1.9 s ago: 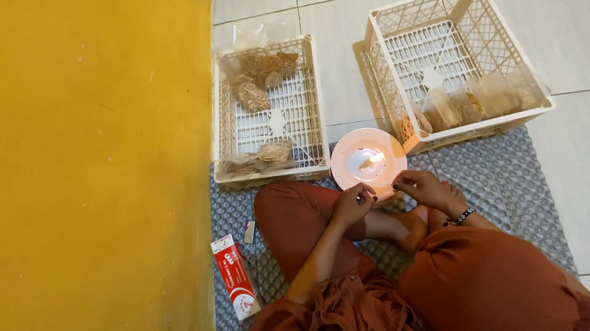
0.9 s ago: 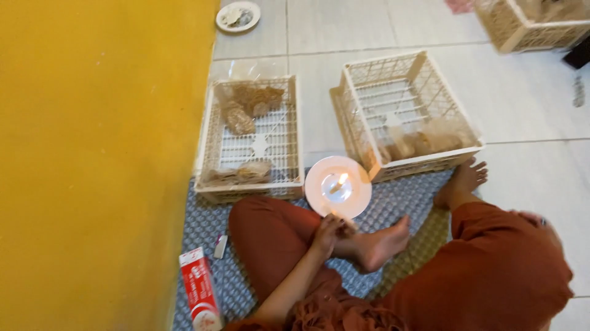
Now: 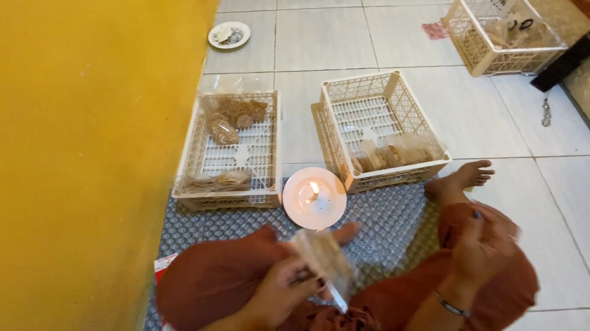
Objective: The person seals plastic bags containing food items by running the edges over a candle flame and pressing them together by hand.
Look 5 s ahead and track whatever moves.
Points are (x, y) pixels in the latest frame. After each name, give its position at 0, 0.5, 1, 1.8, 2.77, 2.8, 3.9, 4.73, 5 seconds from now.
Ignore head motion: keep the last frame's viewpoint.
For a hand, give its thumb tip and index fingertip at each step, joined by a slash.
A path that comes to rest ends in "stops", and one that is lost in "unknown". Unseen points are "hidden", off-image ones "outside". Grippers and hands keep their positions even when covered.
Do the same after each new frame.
clear plastic bag of round crackers: (324, 259) (339, 248) (314, 209) (291, 154) (293, 235) (294, 234) (291, 228) (292, 235) (294, 234)
left hand: (325, 282)/(329, 272) (338, 262)/(338, 269) (314, 208)/(314, 213) (295, 143)/(299, 150) (294, 234)/(294, 241) (295, 232)/(295, 237) (289, 219)/(290, 218) stops
right hand: (480, 214)/(473, 208) (389, 183)/(383, 183) (404, 143)/(414, 132) (291, 222)/(300, 232) (292, 229)/(293, 222) (296, 224)/(294, 221) (299, 218)/(296, 221) (302, 216)/(300, 218) (306, 214)/(303, 217)

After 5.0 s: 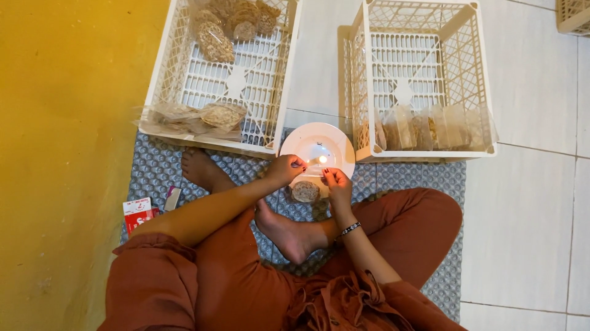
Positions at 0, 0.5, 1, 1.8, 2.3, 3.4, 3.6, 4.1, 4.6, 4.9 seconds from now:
left hand: (306, 168)/(305, 165) (296, 166)/(304, 163) (296, 162)/(300, 155) (293, 160)/(298, 154) (290, 162)/(295, 158) (287, 161)/(293, 160) (286, 162)/(292, 162) (292, 159)/(299, 159) (290, 160)/(297, 160) (286, 162)/(293, 162)
right hand: (327, 169)/(323, 171) (329, 166)/(326, 167) (330, 161)/(334, 157) (333, 158)/(339, 156) (327, 160)/(334, 158) (327, 160)/(332, 161) (326, 161)/(330, 162) (335, 161)/(340, 162) (334, 161)/(338, 159) (329, 162)/(335, 161)

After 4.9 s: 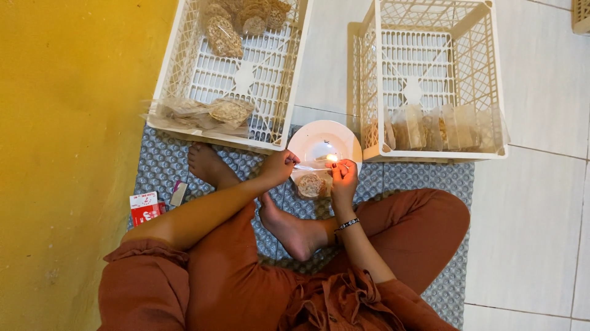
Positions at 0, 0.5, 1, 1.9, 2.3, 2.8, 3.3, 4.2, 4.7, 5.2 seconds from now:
clear plastic bag of round crackers: (313, 181) (317, 180) (314, 182) (327, 186) (368, 207) (377, 232) (367, 228) (372, 233) (363, 229) (370, 232)
left hand: (292, 163)/(299, 163) (296, 163)/(304, 163) (294, 166)/(299, 165) (320, 185)/(318, 179) (352, 203)/(354, 197) (366, 226)/(354, 234) (358, 223)/(351, 235) (354, 218)/(346, 233) (357, 224)/(350, 229) (356, 230)/(351, 231)
right hand: (335, 164)/(341, 163) (342, 163)/(348, 163) (338, 164)/(343, 164) (343, 181)/(343, 179) (392, 208)/(388, 211) (384, 252)/(389, 221) (388, 249)/(383, 243) (366, 270)/(456, 203) (366, 242)/(371, 237) (354, 256)/(401, 199)

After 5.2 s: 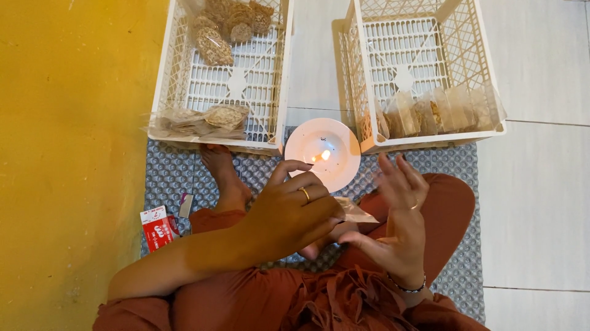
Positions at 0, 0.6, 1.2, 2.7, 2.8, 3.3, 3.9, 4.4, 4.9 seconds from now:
clear plastic bag of round crackers: (352, 212) (351, 211) (344, 212) (306, 172) (307, 170) (308, 167) (308, 167) (308, 166) (302, 169)
left hand: (339, 212)/(334, 214) (334, 208)/(334, 214) (342, 208)/(344, 204) (295, 157)/(296, 150) (296, 155)/(296, 147) (296, 150)/(297, 144) (298, 151)/(299, 144) (299, 150)/(299, 144) (293, 161)/(296, 155)
right hand: (340, 238)/(378, 176) (388, 242)/(354, 187) (362, 200)/(349, 205) (323, 154)/(319, 156) (323, 152)/(319, 154) (324, 149)/(320, 150) (325, 148)/(322, 150) (325, 147)/(322, 149) (319, 155)/(315, 159)

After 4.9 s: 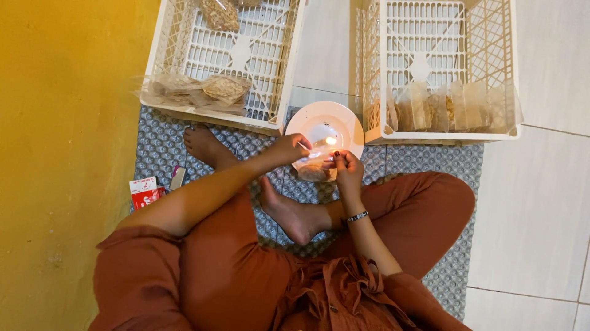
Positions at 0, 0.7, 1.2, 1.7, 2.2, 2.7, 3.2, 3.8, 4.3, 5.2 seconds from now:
clear plastic bag of round crackers: (315, 165) hidden hidden hidden hidden hidden hidden (381, 229) (379, 226) (388, 223)
left hand: (307, 156)/(310, 150) (395, 224)/(403, 227) (389, 231)/(407, 238) (397, 230)/(394, 226) (398, 239)/(404, 229) (403, 263)/(408, 228) (399, 242)/(401, 233) (384, 220)/(393, 224) (392, 229)/(375, 225) (377, 222)/(376, 226)
right hand: (335, 153)/(330, 156) (401, 225)/(402, 225) (401, 231)/(402, 233) (405, 240)/(398, 236) (390, 241)/(401, 230) (395, 232)/(393, 237) (398, 243)/(394, 231) (406, 241)/(399, 226) (388, 226)/(389, 220) (384, 236)/(399, 224)

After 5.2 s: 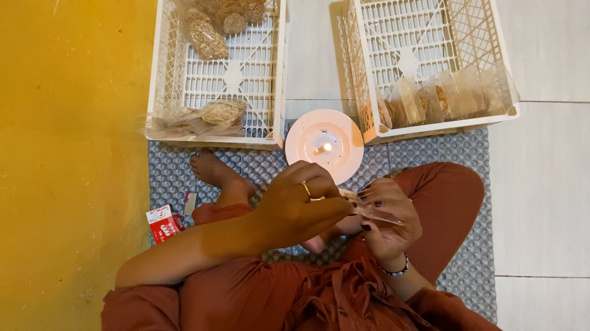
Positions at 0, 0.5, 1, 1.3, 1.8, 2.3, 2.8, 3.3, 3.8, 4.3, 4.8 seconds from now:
clear plastic bag of round crackers: (363, 207) (360, 204) (365, 200) (359, 201) (346, 198) (363, 197) (349, 191) (346, 195) (336, 186) (320, 170) (320, 166)
left hand: (349, 207)/(349, 211) (353, 214)/(347, 214) (350, 204)/(341, 209) (351, 203)/(349, 202) (345, 195)/(351, 197) (344, 193)/(351, 198) (347, 193)/(354, 177) (336, 172)/(348, 171) (323, 165)/(322, 163) (309, 147)/(313, 146) (310, 141)/(311, 142)
right hand: (363, 221)/(377, 207) (366, 213)/(386, 215) (350, 230)/(393, 183) (361, 205)/(360, 204) (357, 201)/(358, 197) (357, 196)/(357, 201) (375, 185)/(363, 184) (390, 184)/(379, 161) (357, 163)/(354, 169) (339, 153)/(333, 156) (342, 150)/(338, 153)

